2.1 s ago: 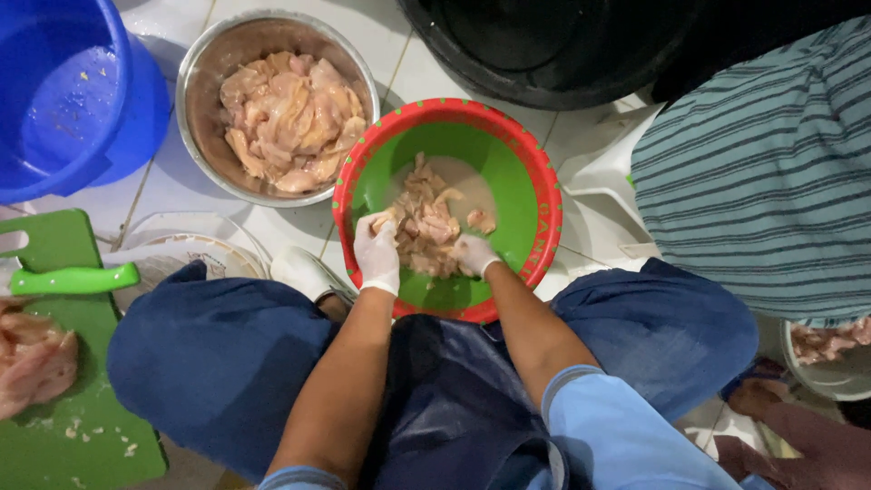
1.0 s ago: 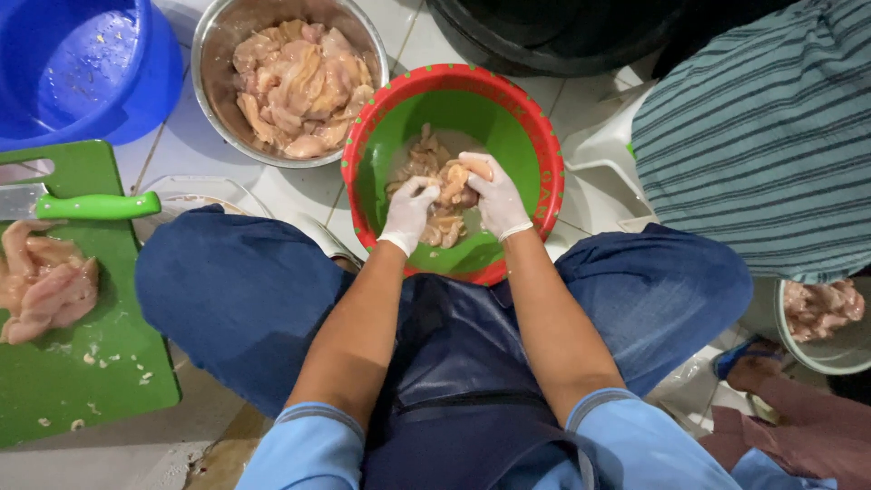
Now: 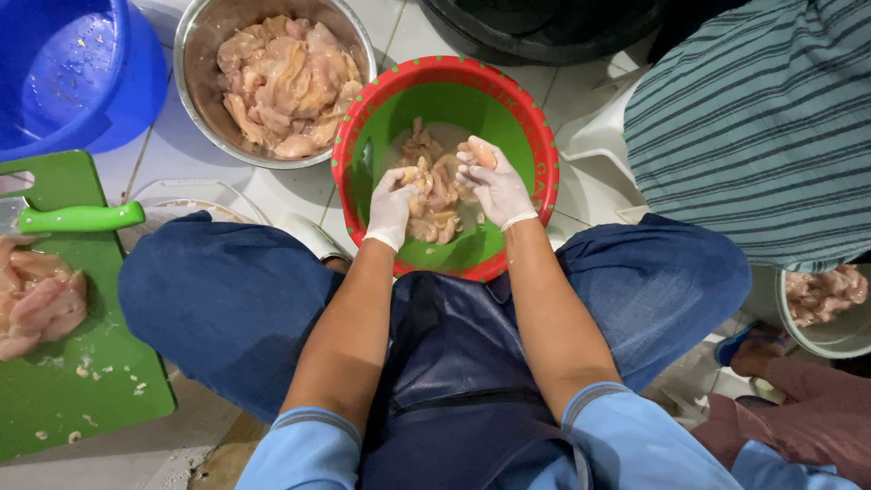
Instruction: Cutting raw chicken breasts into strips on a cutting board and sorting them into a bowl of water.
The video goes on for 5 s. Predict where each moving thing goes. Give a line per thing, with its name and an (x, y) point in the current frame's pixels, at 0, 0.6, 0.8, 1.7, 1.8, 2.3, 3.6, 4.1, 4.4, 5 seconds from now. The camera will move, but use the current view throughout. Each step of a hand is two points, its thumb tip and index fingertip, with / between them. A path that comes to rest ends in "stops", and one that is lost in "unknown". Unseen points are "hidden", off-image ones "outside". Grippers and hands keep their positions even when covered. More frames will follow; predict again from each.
yellowish raw chicken strip: (411, 176) (421, 173) (424, 174) (326, 115) hidden hidden hidden hidden hidden hidden
small pink raw chicken piece: (480, 152) (444, 174) (444, 177) (440, 175) (434, 171) (424, 166) (380, 172) (389, 177) (399, 182) (393, 186)
left hand: (419, 187)/(414, 169) (420, 182)/(419, 145) (423, 183)/(427, 149) (345, 134)/(312, 125) (364, 149)/(348, 133) (426, 174)/(421, 169) (381, 179)/(376, 174) (391, 183)/(387, 176) (405, 185)/(398, 177) (396, 191)/(395, 188)
right hand: (469, 168)/(474, 138) (439, 187)/(433, 162) (433, 190)/(432, 162) (444, 179)/(440, 149) (439, 178)/(442, 138) (423, 177)/(426, 158) (469, 199)/(466, 193) (460, 178)/(452, 157) (469, 163)/(464, 162) (446, 193)/(441, 188)

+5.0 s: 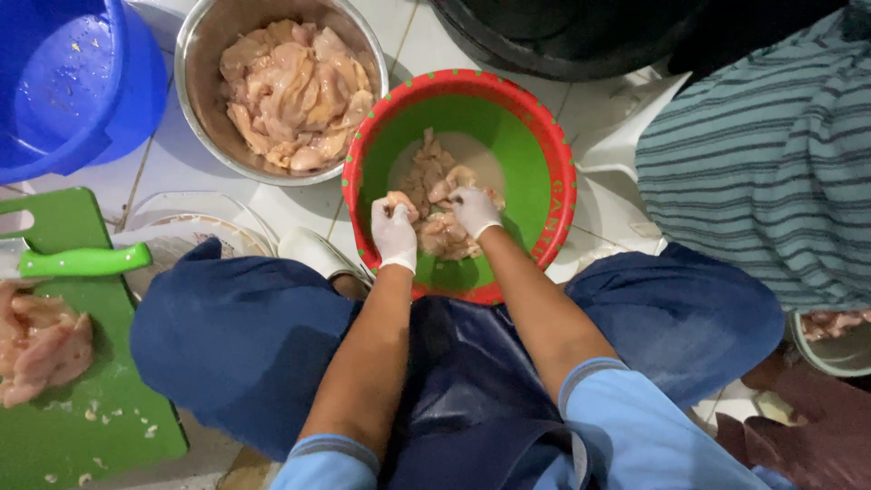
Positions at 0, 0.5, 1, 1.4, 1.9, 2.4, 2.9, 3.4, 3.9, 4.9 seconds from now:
small pink raw chicken piece: (400, 203) (400, 197) (399, 196) (403, 195) (394, 197) (402, 197) (412, 197) (422, 196) (413, 201) (415, 206)
pale raw chicken chunk: hidden hidden (429, 142) (355, 103) hidden hidden hidden hidden hidden hidden
ragged raw chicken strip: hidden hidden hidden hidden hidden (484, 198) (466, 189) (468, 187) (496, 180) hidden
left hand: (404, 207)/(402, 205) (403, 203)/(403, 203) (400, 203)/(399, 202) (404, 200)/(402, 196) (395, 202)/(393, 196) (404, 202)/(403, 196) (440, 206)/(441, 195) (429, 202)/(427, 206) (421, 209)/(416, 213) (422, 210)/(418, 216)
right hand: (453, 205)/(448, 200) (439, 211)/(436, 191) (435, 156)/(425, 135) (367, 122)/(361, 108) (431, 211)/(415, 200) (483, 203)/(487, 185) (463, 205)/(462, 179) (481, 194)/(474, 180) (506, 183)/(501, 176) (442, 141)/(436, 134)

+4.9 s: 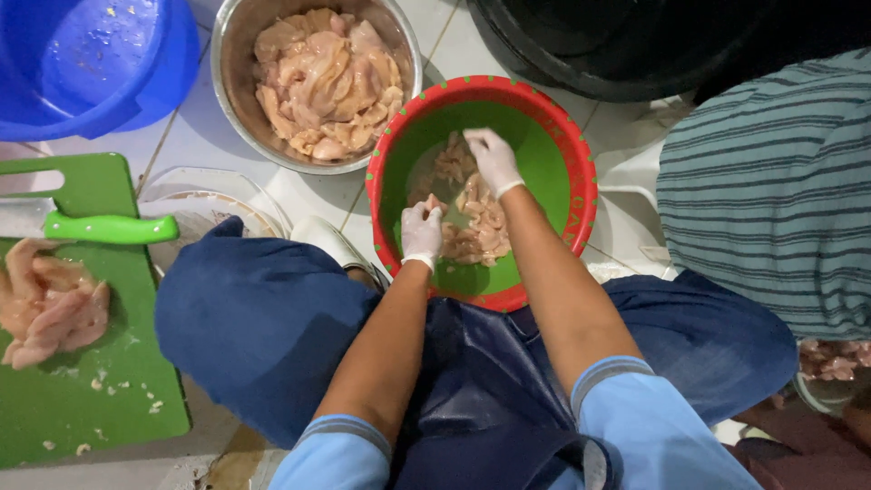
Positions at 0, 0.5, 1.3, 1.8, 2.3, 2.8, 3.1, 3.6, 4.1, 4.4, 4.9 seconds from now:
left hand: (439, 210)/(435, 215) (439, 209)/(435, 213) (470, 212)/(468, 207) (460, 231)/(464, 216) (440, 213)/(442, 203) (436, 211)/(432, 195) (456, 224)/(454, 211) (465, 229)/(461, 212) (452, 225)/(457, 209) (456, 225)/(463, 203) (458, 210)/(454, 190)
right hand: (469, 143)/(463, 135) (485, 252)/(481, 244) (479, 218)/(476, 205) (496, 215)/(488, 196) (474, 235)/(473, 231) (483, 255)/(484, 250) (472, 233)/(466, 214) (486, 216)/(484, 197) (509, 207)/(510, 184) (493, 211)/(491, 189) (485, 209)/(480, 199)

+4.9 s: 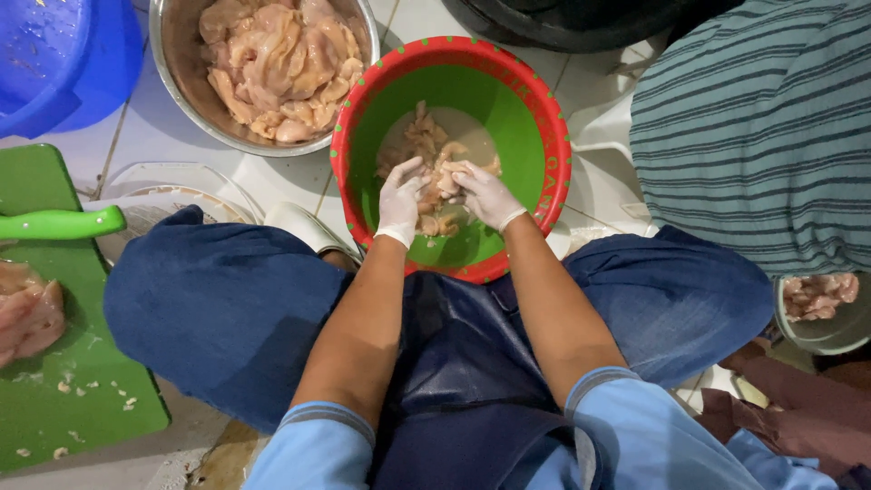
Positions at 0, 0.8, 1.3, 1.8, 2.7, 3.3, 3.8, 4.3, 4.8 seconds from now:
rounded pink raw chicken piece: hidden hidden hidden hidden hidden (437, 177) (433, 176) (410, 164) (314, 116)
left hand: (424, 178)/(419, 158) (390, 190)/(374, 182) (395, 195)/(380, 188) (420, 195)/(417, 188) (406, 204)/(388, 203) (406, 203)/(390, 198) (426, 180)/(427, 176) (422, 168)/(417, 167) (337, 118)/(291, 102)
right hand: (452, 175)/(446, 165) (442, 162)/(434, 148) (442, 227)/(434, 221) (469, 188)/(460, 163) (414, 176)/(406, 159) (434, 187)/(424, 166) (442, 195)/(417, 158) (454, 197)/(441, 161) (467, 190)/(463, 180)

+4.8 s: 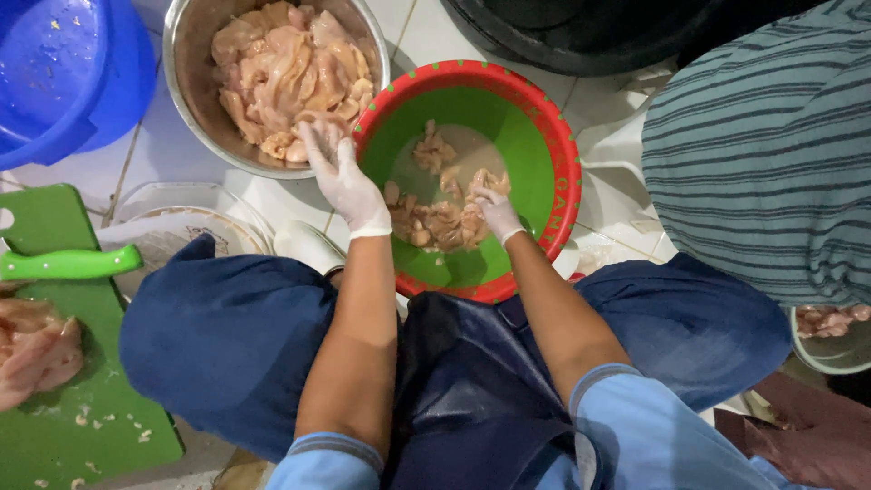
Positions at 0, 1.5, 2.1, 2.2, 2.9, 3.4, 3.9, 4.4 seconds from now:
yellowish raw chicken piece: hidden hidden (455, 195) (454, 201) (432, 190) (414, 166) hidden hidden
short raw chicken strip: hidden hidden hidden hidden (483, 202) (487, 203) (478, 201) (463, 195)
left hand: (346, 138)/(301, 123) (412, 204)/(403, 195) (443, 206)/(440, 192) (449, 207)/(445, 193) (439, 199)/(433, 196) (406, 169)/(414, 168) (412, 164)/(404, 144) (460, 213)/(452, 207)
right hand: (475, 204)/(470, 193) (445, 253)/(442, 237) (459, 215)/(456, 190) (458, 217)/(456, 195) (470, 207)/(475, 205) (471, 207)/(471, 204) (482, 225)/(468, 184) (461, 211)/(461, 202)

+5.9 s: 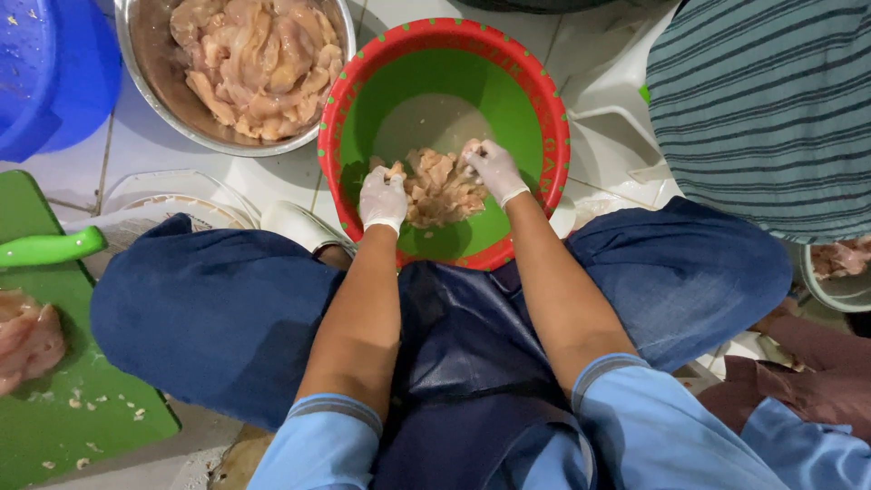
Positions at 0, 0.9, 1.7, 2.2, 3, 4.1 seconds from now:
small pale raw chicken piece: hidden hidden hidden hidden (440, 150) (294, 93)
left hand: (401, 176)/(396, 181) (408, 186)/(394, 176) (416, 187)/(416, 178) (396, 191)/(389, 175) (427, 177)/(424, 168) (310, 100)/(280, 83)
right hand: (464, 154)/(471, 156) (436, 224)/(430, 209) (427, 185)/(420, 171) (463, 166)/(454, 158) (439, 161)/(435, 141) (444, 160)/(434, 137)

